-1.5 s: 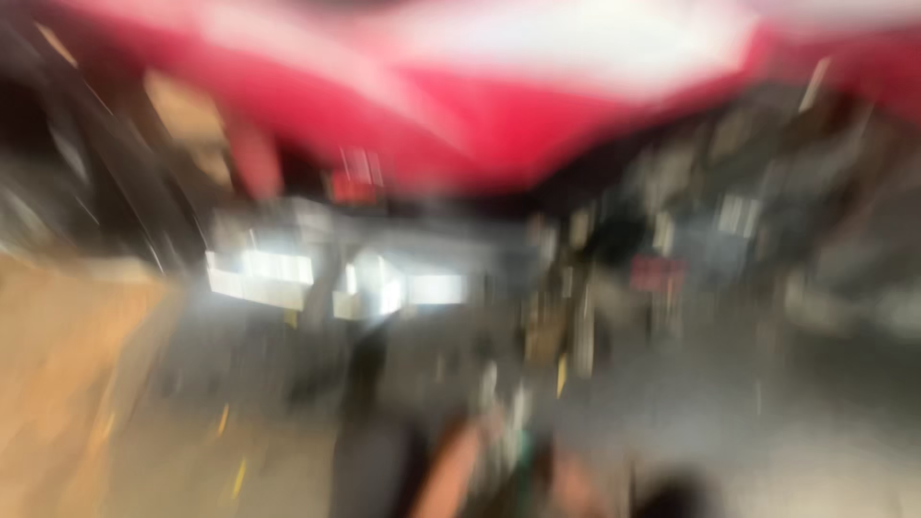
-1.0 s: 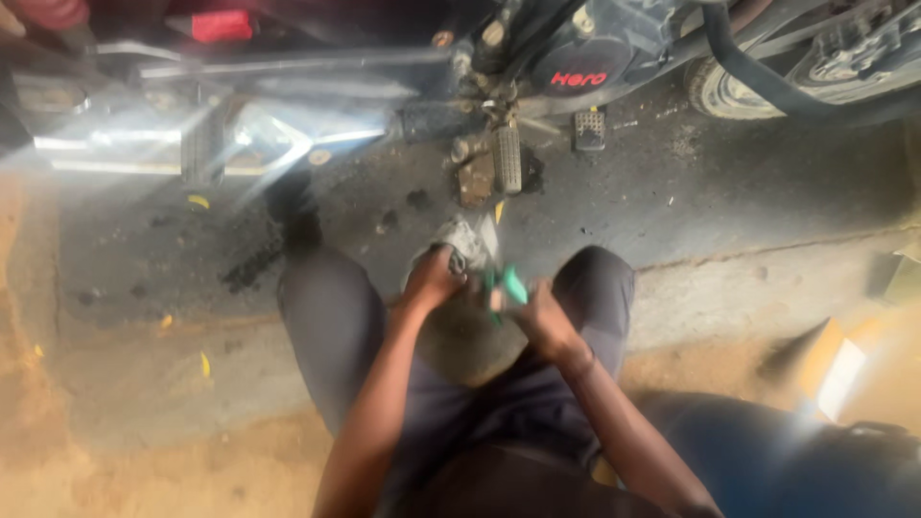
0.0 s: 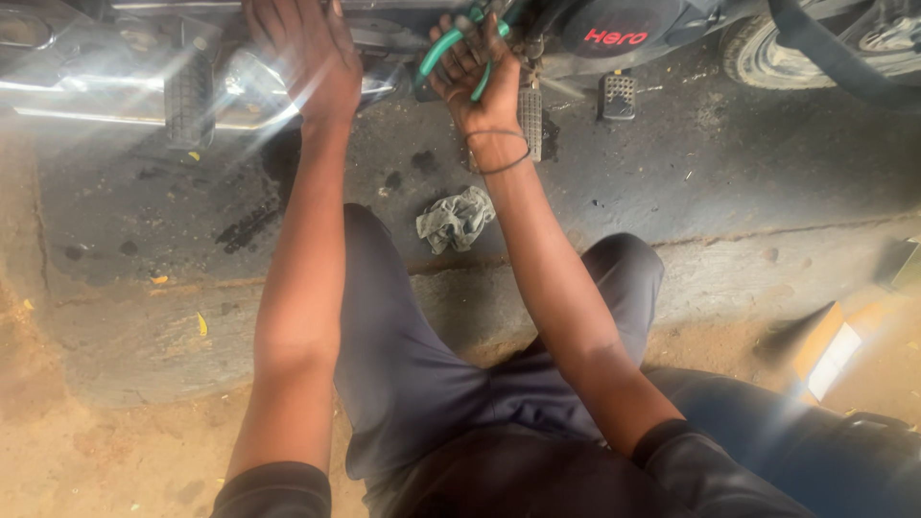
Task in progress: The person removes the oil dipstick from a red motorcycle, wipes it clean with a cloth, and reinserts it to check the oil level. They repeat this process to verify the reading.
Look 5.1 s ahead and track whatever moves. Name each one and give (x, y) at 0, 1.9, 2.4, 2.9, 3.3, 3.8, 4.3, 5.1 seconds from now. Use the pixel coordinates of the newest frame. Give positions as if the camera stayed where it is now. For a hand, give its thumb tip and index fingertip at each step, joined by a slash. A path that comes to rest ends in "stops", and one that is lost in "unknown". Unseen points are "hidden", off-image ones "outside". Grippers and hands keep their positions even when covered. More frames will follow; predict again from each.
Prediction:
green-handled pliers: (463, 43) (604, 176) stops
right hand: (492, 21)/(462, 24) (493, 224)/(482, 228) (361, 299)/(353, 297) (437, 249)/(427, 254) (491, 221)/(482, 225) (473, 244)/(466, 241) (437, 271)/(423, 256) (461, 229)/(454, 215)

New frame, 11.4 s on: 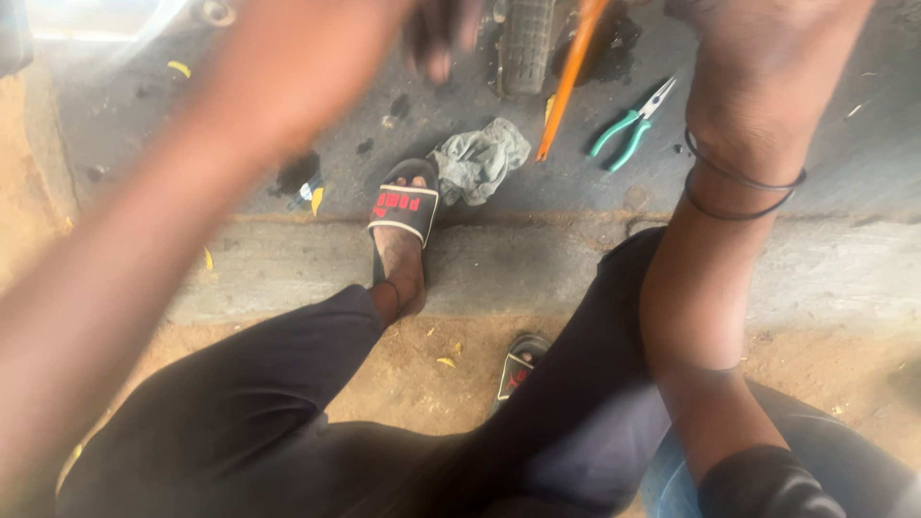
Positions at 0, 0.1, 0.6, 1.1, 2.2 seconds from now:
orange oil dipstick: (574, 65) (606, 62) (689, 73) (690, 69) (678, 79)
right hand: outside outside (896, 23)/(889, 15) (905, 26)/(890, 17) (909, 39)/(881, 32)

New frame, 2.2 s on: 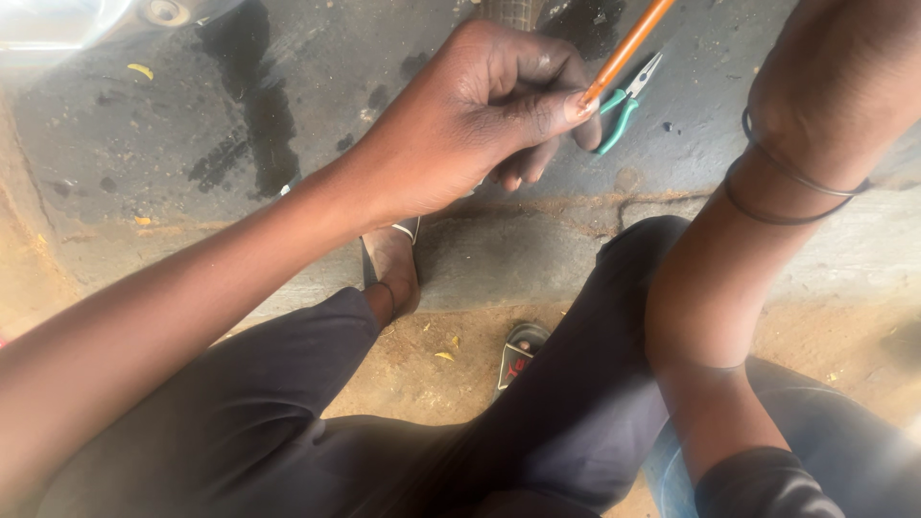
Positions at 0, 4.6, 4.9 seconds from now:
grey cloth rag: hidden (426, 129) (363, 117)
orange oil dipstick: (635, 43) (601, 82) (549, 83)
left hand: (588, 103)/(589, 133) (370, 95)/(394, 88) (302, 103)/(335, 78)
right hand: outside (739, 24)/(738, 31) (716, 28)/(720, 41)

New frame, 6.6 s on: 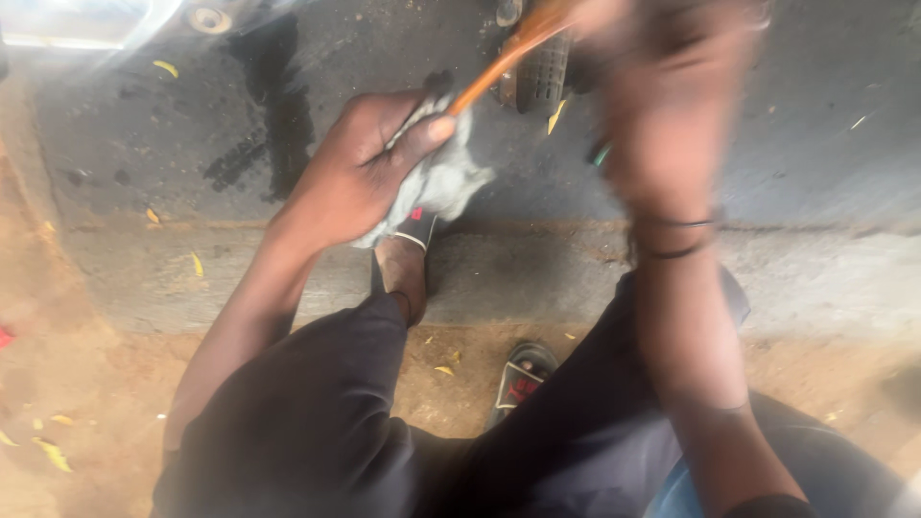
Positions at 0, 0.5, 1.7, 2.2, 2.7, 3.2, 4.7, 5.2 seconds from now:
grey cloth rag: (432, 170) (423, 64) (460, 85) (404, 79) (436, 70) (447, 117) (477, 142) (467, 143)
orange oil dipstick: (515, 52) (530, 30) (474, 42) (434, 23) (394, 4) (409, 26) (489, 48) (474, 39)
left hand: (437, 130)/(433, 149) (325, 21)/outside (469, 93)/(479, 73) (353, 23)/outside (430, 49)/(423, 3) (414, 69)/(449, 44) (491, 122)/(488, 68) (480, 114)/(493, 76)
right hand: (591, 29)/(605, 46) (572, 5)/outside (463, 78)/(490, 12) (420, 213)/(484, 71) (481, 182)/(519, 35) (446, 148)/(481, 63) (500, 56)/(521, 58) (476, 60)/(491, 40)

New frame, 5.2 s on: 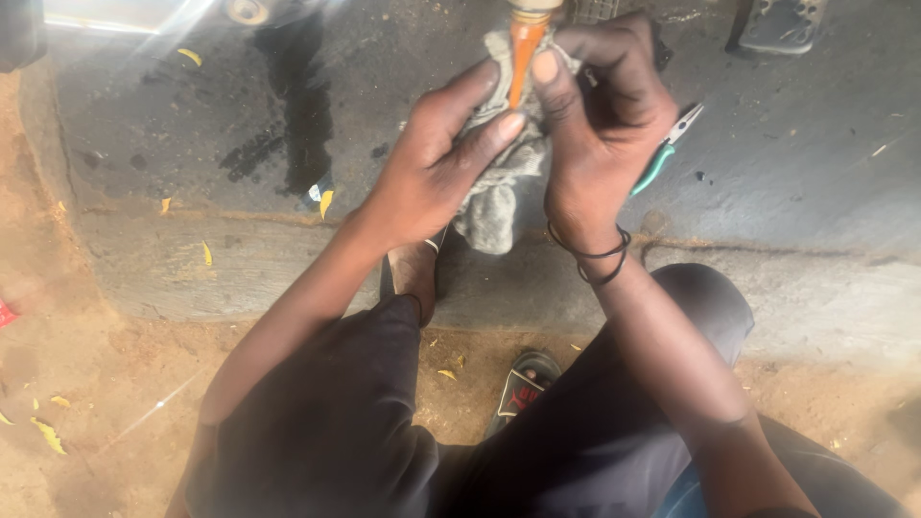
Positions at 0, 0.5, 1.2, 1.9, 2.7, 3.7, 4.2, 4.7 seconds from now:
grey cloth rag: (504, 151) (497, 145) (490, 142) (515, 111) (489, 121) (474, 123) (470, 112) (456, 114)
orange oil dipstick: (524, 50) (520, 52) (511, 46) (558, 34) (529, 33) (527, 50) (528, 42) (559, 51)
left hand: (520, 125)/(535, 88) (516, 137)/(523, 100) (508, 125)/(519, 96) (516, 115)/(523, 55) (504, 99)/(501, 51) (495, 108)/(497, 62) (503, 97)/(502, 59) (445, 78)/(422, 33)
right hand: (525, 72)/(541, 54) (531, 71)/(551, 72) (532, 77)/(551, 85) (564, 50)/(582, 63) (523, 72)/(555, 55) (545, 66)/(572, 55) (533, 68)/(560, 75) (638, 18)/(643, 25)

